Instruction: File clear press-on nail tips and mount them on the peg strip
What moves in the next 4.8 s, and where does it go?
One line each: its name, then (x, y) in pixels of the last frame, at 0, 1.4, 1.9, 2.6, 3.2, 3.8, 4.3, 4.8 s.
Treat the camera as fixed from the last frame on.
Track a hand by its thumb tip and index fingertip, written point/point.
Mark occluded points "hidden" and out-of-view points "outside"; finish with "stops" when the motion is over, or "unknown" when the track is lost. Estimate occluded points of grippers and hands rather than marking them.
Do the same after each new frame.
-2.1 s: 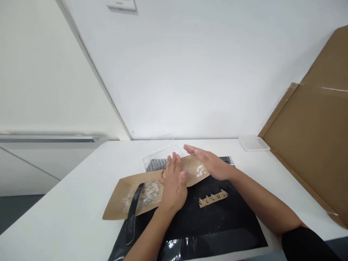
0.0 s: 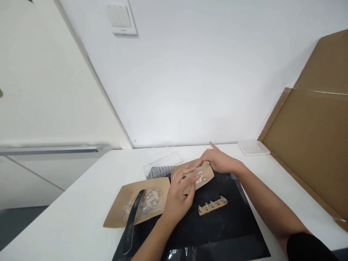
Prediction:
clear press-on nail tip: hidden hidden hidden hidden hidden hidden (153, 202) (161, 226)
left hand: (191, 182)/(202, 175) (119, 212)/(118, 208) (87, 236)/(85, 230) (83, 242)/(70, 243) (86, 241)/(76, 239) (87, 242)/(79, 237) (103, 241)/(112, 228) (157, 232)/(165, 220)
right hand: (209, 163)/(197, 170) (207, 166)/(200, 171) (160, 207)/(161, 205) (157, 209)/(165, 200) (156, 215)/(162, 201) (160, 204)/(161, 205) (149, 210)/(157, 205) (154, 240)/(166, 231)

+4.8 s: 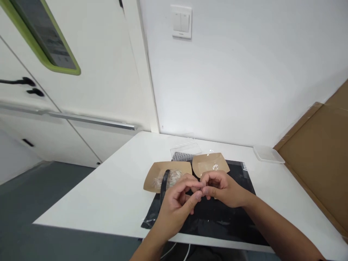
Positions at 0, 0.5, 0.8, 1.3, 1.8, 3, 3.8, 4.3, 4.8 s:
black curved nail file: (164, 186) (164, 186) (164, 186) (164, 186) (164, 186) (165, 183) (217, 166) (214, 166) (213, 165)
clear press-on nail tip: (202, 188) (214, 175) (224, 171) (224, 170) (221, 172) (227, 171) (227, 166) (221, 160) (218, 161)
left hand: (199, 191)/(203, 186) (216, 173)/(213, 181) (225, 169)/(221, 176) (226, 169)/(220, 176) (226, 173)/(218, 180) (166, 181)/(161, 184) (218, 168)/(220, 166) (217, 166)/(221, 168) (215, 166)/(219, 169)
right hand: (201, 194)/(204, 194) (213, 180)/(213, 173) (222, 180)/(223, 165) (226, 173)/(223, 168) (224, 178)/(221, 171) (230, 171)/(229, 173) (229, 167)/(229, 169) (224, 160)/(224, 163) (221, 161)/(221, 165)

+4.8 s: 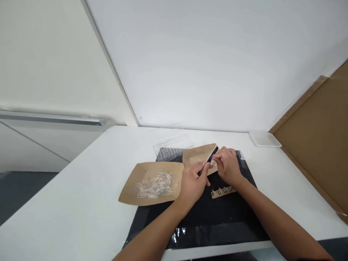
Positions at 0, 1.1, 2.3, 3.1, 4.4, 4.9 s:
black curved nail file: (207, 162) (206, 162) (209, 162) (210, 161) (211, 160) (213, 157)
clear press-on nail tip: (213, 157) (212, 157) (212, 161) (214, 156) (222, 156) (214, 161)
right hand: (215, 156)/(216, 160) (216, 154)/(220, 162) (215, 156)/(219, 164) (216, 154)/(220, 162) (224, 155)/(225, 161) (216, 162)/(215, 164)

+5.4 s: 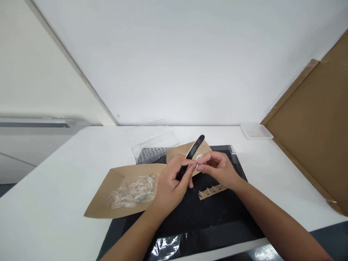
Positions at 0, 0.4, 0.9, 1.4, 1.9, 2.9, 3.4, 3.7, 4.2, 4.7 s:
black curved nail file: (189, 157) (187, 157) (191, 159) (194, 162) (196, 165) (192, 164) stops
clear press-on nail tip: (197, 165) (196, 163) (199, 159) (199, 160) (202, 159) (198, 155) (200, 152) (198, 154) (198, 155) (196, 163)
left hand: (193, 165)/(197, 163) (188, 166)/(194, 165) (190, 164)/(186, 146) (196, 166)/(202, 160) (197, 167)/(203, 170) (193, 167)/(200, 173) (193, 168)/(200, 174) (193, 168)/(200, 173) (193, 168)/(200, 174) (194, 167)/(201, 168)
right hand: (197, 169)/(198, 165) (201, 165)/(195, 164) (201, 163)/(199, 158) (203, 161)/(201, 163) (207, 158)/(205, 164) (202, 158)/(203, 165) (202, 155)/(203, 161) (201, 157)/(203, 162) (201, 158)/(203, 164) (200, 162)/(201, 167)

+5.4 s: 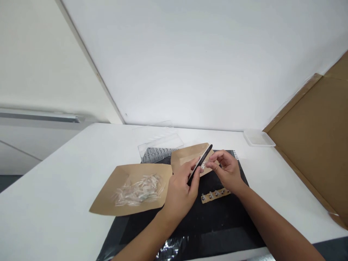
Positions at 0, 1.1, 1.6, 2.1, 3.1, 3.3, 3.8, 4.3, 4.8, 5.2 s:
black curved nail file: (197, 165) (138, 190) stops
clear press-on nail tip: (206, 164) (204, 171) (202, 173) (201, 177) (198, 176) (199, 175) (203, 176) (205, 171) (204, 169) (201, 171)
left hand: (199, 169)/(201, 160) (193, 171)/(193, 173) (201, 174)/(203, 173) (200, 177)/(202, 176) (197, 173)/(197, 175) (197, 172)/(196, 172) (194, 168)/(193, 168) (190, 168)/(193, 166) (190, 167)/(191, 168) (197, 173)/(201, 166)
right hand: (207, 163)/(210, 160) (206, 172)/(210, 172) (205, 174)/(208, 176) (206, 178)/(204, 181) (208, 181)/(202, 185) (208, 178)/(203, 182) (207, 175)/(206, 181) (209, 170)/(211, 173) (206, 169)/(210, 166) (204, 172)/(208, 168)

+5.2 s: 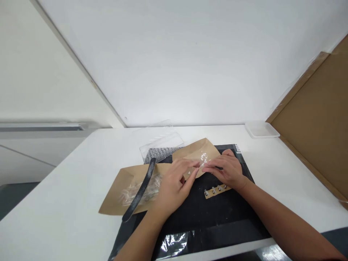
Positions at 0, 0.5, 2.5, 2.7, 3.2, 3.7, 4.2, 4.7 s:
clear press-on nail tip: (201, 167) (200, 171) (229, 183) stops
right hand: (204, 169)/(208, 165) (202, 174)/(204, 169) (227, 199)/(228, 183) (227, 198)/(227, 183) (226, 198)/(226, 184) (226, 197)/(226, 183) (225, 196)/(225, 184) (228, 191)/(228, 184)

